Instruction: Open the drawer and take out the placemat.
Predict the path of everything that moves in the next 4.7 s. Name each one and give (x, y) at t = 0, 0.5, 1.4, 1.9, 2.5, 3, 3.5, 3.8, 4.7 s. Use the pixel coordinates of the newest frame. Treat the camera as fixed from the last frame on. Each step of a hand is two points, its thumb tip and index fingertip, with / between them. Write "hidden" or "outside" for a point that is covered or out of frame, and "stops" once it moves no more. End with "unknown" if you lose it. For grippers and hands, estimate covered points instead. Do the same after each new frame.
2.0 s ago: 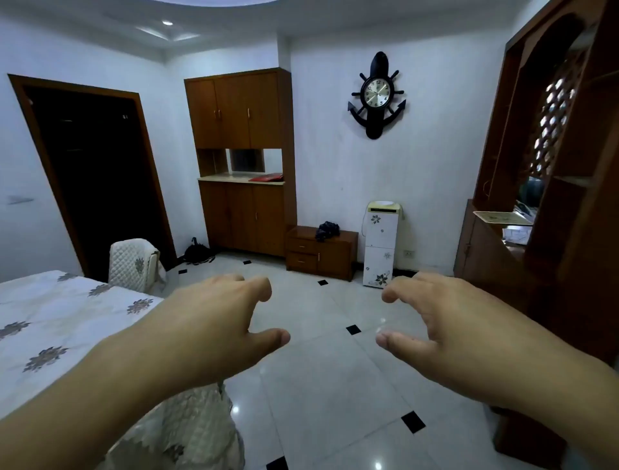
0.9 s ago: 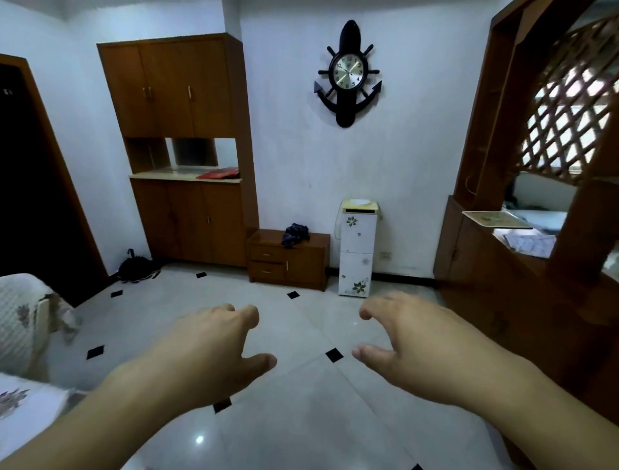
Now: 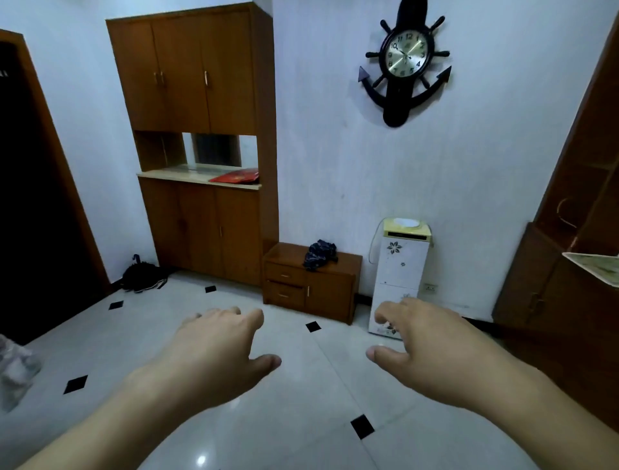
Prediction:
wooden drawer with white sides: (285, 275) (285, 275) (285, 275) (285, 275) (285, 275) (285, 275) (285, 272) (285, 271) (278, 261)
left hand: (289, 352)/(267, 318) (271, 265)/(260, 253) (256, 210)/(249, 208) (263, 207)/(260, 205) (277, 226)/(274, 226) (280, 260)/(281, 258) (279, 276)/(281, 273) (280, 279)/(282, 275) (271, 270)/(270, 271)
right hand: (361, 342)/(372, 321) (307, 256)/(315, 252) (271, 205)/(275, 204) (275, 205)/(280, 205) (287, 223)/(291, 224) (283, 258)/(285, 258) (282, 274)/(285, 271) (280, 276)/(284, 273) (283, 271)/(283, 272)

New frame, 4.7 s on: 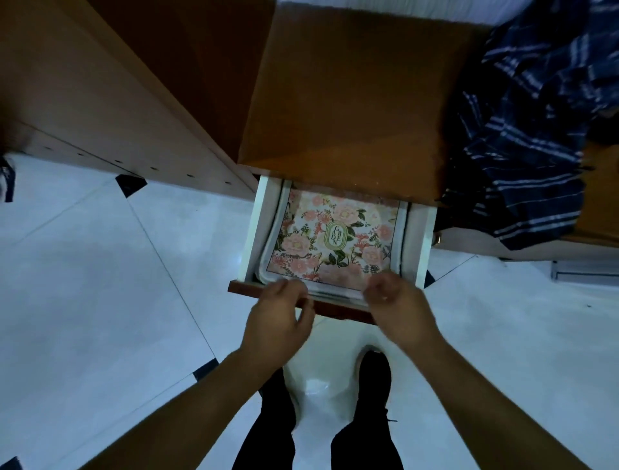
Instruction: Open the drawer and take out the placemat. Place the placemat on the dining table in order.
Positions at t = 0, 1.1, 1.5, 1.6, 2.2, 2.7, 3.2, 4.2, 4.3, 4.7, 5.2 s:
wooden drawer with white sides: (334, 254) (352, 254) (352, 254) (352, 254) (352, 254) (352, 254) (352, 254) (352, 254) (352, 254) (352, 254) hidden
pink floral placemat: (334, 237) (342, 242) (342, 245) (342, 245) (341, 245) (344, 264) (335, 265) hidden hidden hidden hidden
left hand: (309, 302)/(306, 297) (296, 260)/(267, 250) (298, 258)/(269, 250) (299, 262)/(271, 252) (299, 263)/(277, 259) (274, 290)/(261, 305) (270, 283)/(260, 285) unknown
right hand: (366, 287)/(367, 292) (363, 285)/(377, 286) (354, 275)/(376, 278) (356, 272)/(375, 275) (379, 286)/(377, 271) (404, 303)/(418, 281) (386, 306)/(386, 309) unknown

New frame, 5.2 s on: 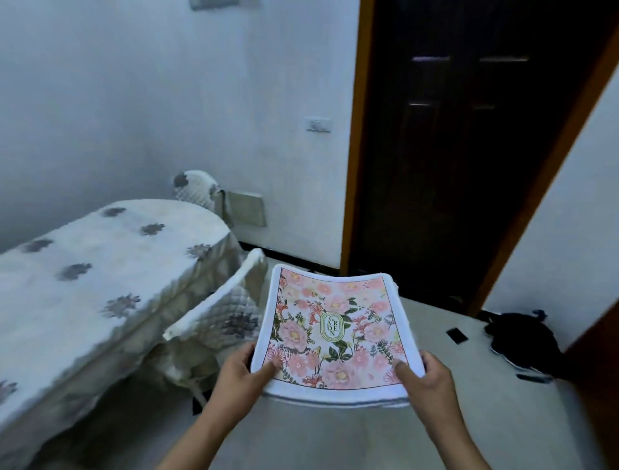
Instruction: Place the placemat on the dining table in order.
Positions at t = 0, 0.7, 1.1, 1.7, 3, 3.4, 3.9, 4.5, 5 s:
pink floral placemat: (333, 329) (126, 299) (19, 324) outside outside (51, 293) (127, 244) (126, 241) (138, 266)
left hand: (279, 365)/(278, 354) (92, 350)/(81, 346) outside outside outside outside (101, 273)/(92, 283) (105, 266)/(101, 269) (126, 289)/(126, 288)
right hand: (395, 368)/(399, 371) (181, 279)/(185, 277) (75, 299)/(79, 296) (24, 320)/(35, 317) (42, 308)/(42, 307) (109, 271)/(113, 272) (173, 227)/(177, 227) (169, 225)/(174, 225) (176, 251)/(179, 246)

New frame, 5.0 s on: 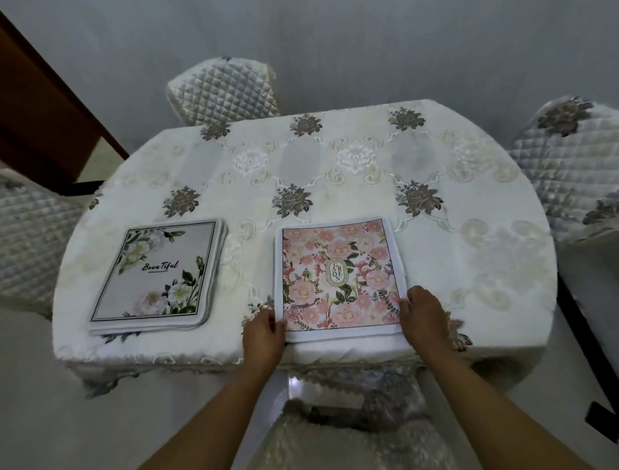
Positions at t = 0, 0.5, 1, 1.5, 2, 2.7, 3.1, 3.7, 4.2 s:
white placemat with corner flowers and script lettering: (159, 270) (159, 270) (159, 270) (159, 270) (159, 270) (159, 270) (159, 270) (159, 270) (181, 274)
left hand: (282, 321)/(279, 325) (333, 313)/(320, 290) (309, 322)/(294, 294) (324, 244)/(316, 224) (301, 242)/(286, 223) (278, 338)/(272, 307) (108, 402)/(114, 385) outside/(12, 375) (72, 330)/(79, 318)
right hand: (404, 302)/(412, 308) (339, 310)/(336, 287) (373, 309)/(377, 283) (327, 240)/(324, 220) (364, 235)/(373, 218) (342, 307)/(359, 298) (192, 364)/(218, 340) (77, 359)/(109, 343) (159, 292)/(174, 283)

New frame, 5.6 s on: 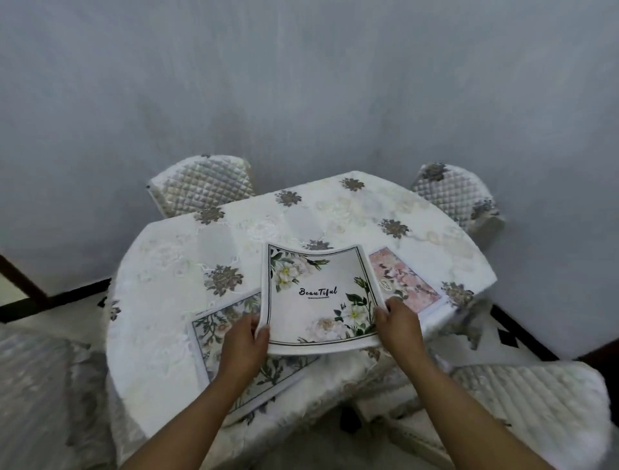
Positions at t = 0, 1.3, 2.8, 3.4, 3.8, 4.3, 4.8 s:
white placemat with corner flowers and script lettering: (318, 296) outside (516, 171) (452, 178) (435, 193) (416, 208) (412, 211)
left hand: (266, 326)/(265, 327) (597, 294)/(597, 297) (519, 188)/(523, 190) (483, 192)/(489, 193) (464, 207)/(469, 207) (450, 222)/(455, 221) (432, 213)/(425, 220)
right hand: (380, 309)/(387, 319) outside (542, 167)/(549, 171) (448, 162)/(452, 161) (423, 175)/(429, 171) (407, 193)/(409, 188) (423, 205)/(412, 208)

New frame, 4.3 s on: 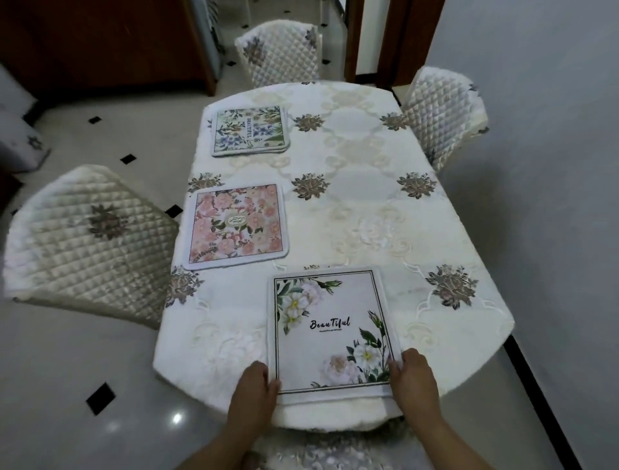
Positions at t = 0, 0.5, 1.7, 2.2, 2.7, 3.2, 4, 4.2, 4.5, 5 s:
left hand: (276, 384)/(267, 385) (321, 378)/(309, 351) (303, 383)/(281, 354) (123, 368)/(119, 352) outside outside outside (3, 78)/(9, 78) (68, 59)/(75, 59) (147, 58)/(157, 58)
right hand: (393, 366)/(402, 371) (348, 377)/(347, 345) (380, 362)/(381, 334) (180, 355)/(202, 346) outside outside outside (23, 81)/(32, 85) (79, 64)/(88, 69) (142, 81)/(147, 88)

